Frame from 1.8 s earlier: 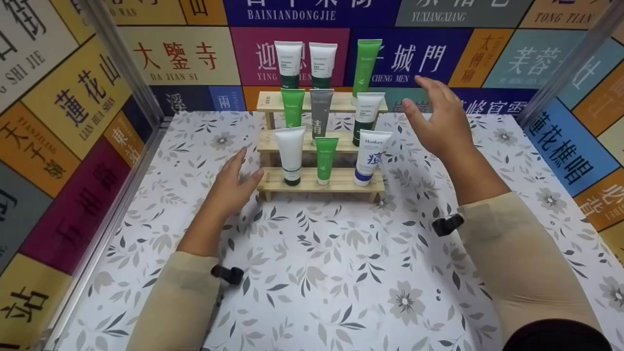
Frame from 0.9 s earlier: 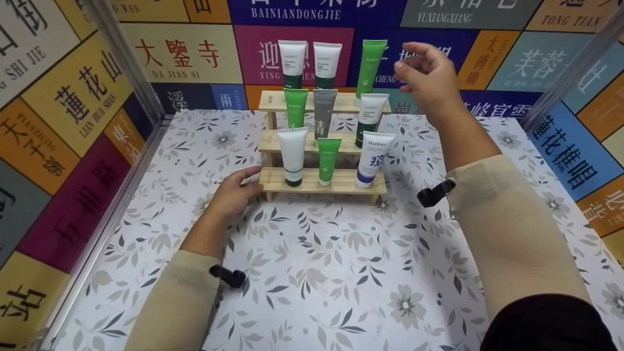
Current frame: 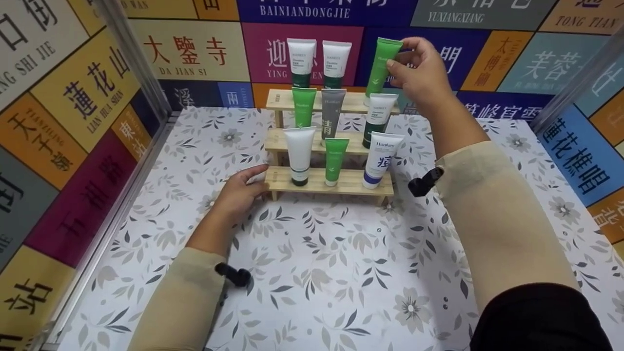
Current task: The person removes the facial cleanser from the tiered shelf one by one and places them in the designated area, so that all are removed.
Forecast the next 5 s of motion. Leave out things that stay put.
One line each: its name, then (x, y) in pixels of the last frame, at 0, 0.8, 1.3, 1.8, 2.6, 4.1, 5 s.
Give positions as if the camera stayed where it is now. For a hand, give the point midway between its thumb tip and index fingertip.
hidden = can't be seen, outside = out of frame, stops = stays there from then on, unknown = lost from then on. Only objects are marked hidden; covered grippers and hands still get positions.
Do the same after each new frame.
slim green cleanser tube: (383, 66) (431, 81) (430, 113) (416, 142) (410, 155) stops
right hand: (397, 52) (450, 64) (448, 97) (431, 123) (420, 136) (428, 123) (426, 80)

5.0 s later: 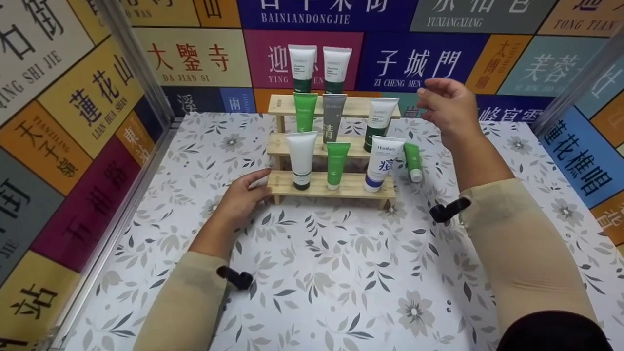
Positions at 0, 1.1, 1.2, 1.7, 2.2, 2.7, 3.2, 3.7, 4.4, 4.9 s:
white and dark green tube: (335, 70) (335, 70) (335, 70) (335, 70) (339, 71) (370, 77) (405, 78) (434, 95) (445, 142) (443, 155)
right hand: (425, 84) (373, 46) (369, 47) (356, 50) (353, 55) (387, 57) (424, 55) (455, 74) (463, 121) (458, 132)

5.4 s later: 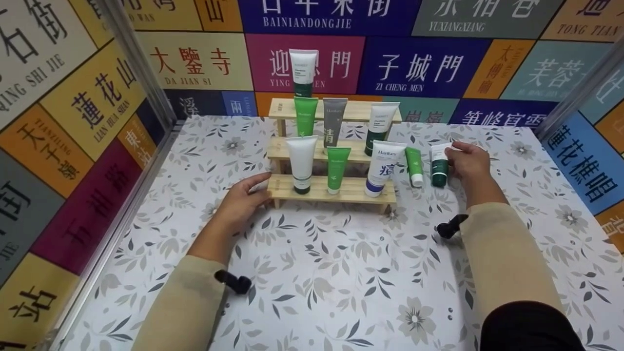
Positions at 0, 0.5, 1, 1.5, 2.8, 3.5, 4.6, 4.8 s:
right hand: (454, 142) (454, 146) (459, 146) (455, 126) (418, 63) (359, 54) (315, 55) (319, 56)

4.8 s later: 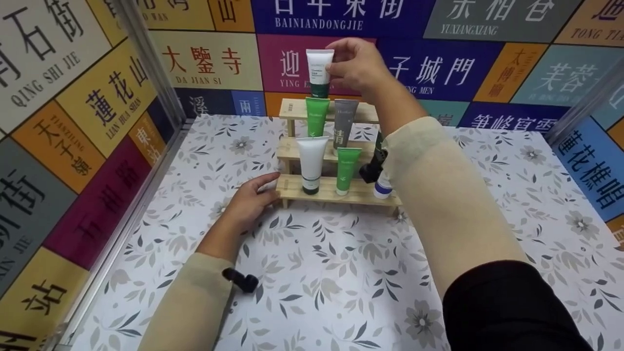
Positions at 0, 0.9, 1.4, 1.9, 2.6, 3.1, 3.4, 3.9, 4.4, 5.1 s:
white and dark green tube: (319, 74) (412, 63) (453, 95) (476, 132) (485, 163) (484, 166) (478, 168) (473, 170) (476, 177) (476, 177)
right hand: (332, 57) (433, 39) (473, 74) (497, 110) (503, 140) (501, 142) (491, 146) (489, 151) (493, 153) (482, 138)

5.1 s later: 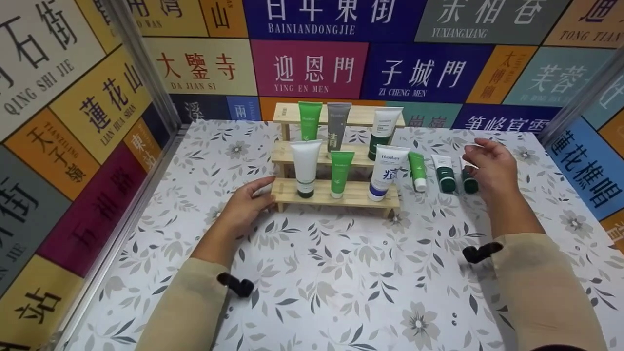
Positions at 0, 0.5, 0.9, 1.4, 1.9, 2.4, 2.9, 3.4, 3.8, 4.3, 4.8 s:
white and dark green tube: (383, 132) (383, 132) (383, 132) (383, 132) (383, 132) (383, 132) (389, 129) (423, 135) (450, 148) (485, 162) (504, 168)
right hand: (474, 140) (457, 136) (441, 129) (416, 122) (409, 112) (401, 114) (407, 115) (444, 118) (472, 132) (506, 141) (521, 149)

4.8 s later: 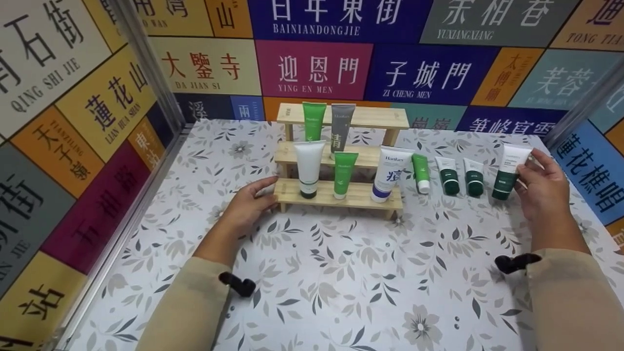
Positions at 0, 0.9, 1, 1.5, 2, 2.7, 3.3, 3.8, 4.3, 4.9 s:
right hand: (527, 152) (515, 154) (514, 155) (515, 160) unknown

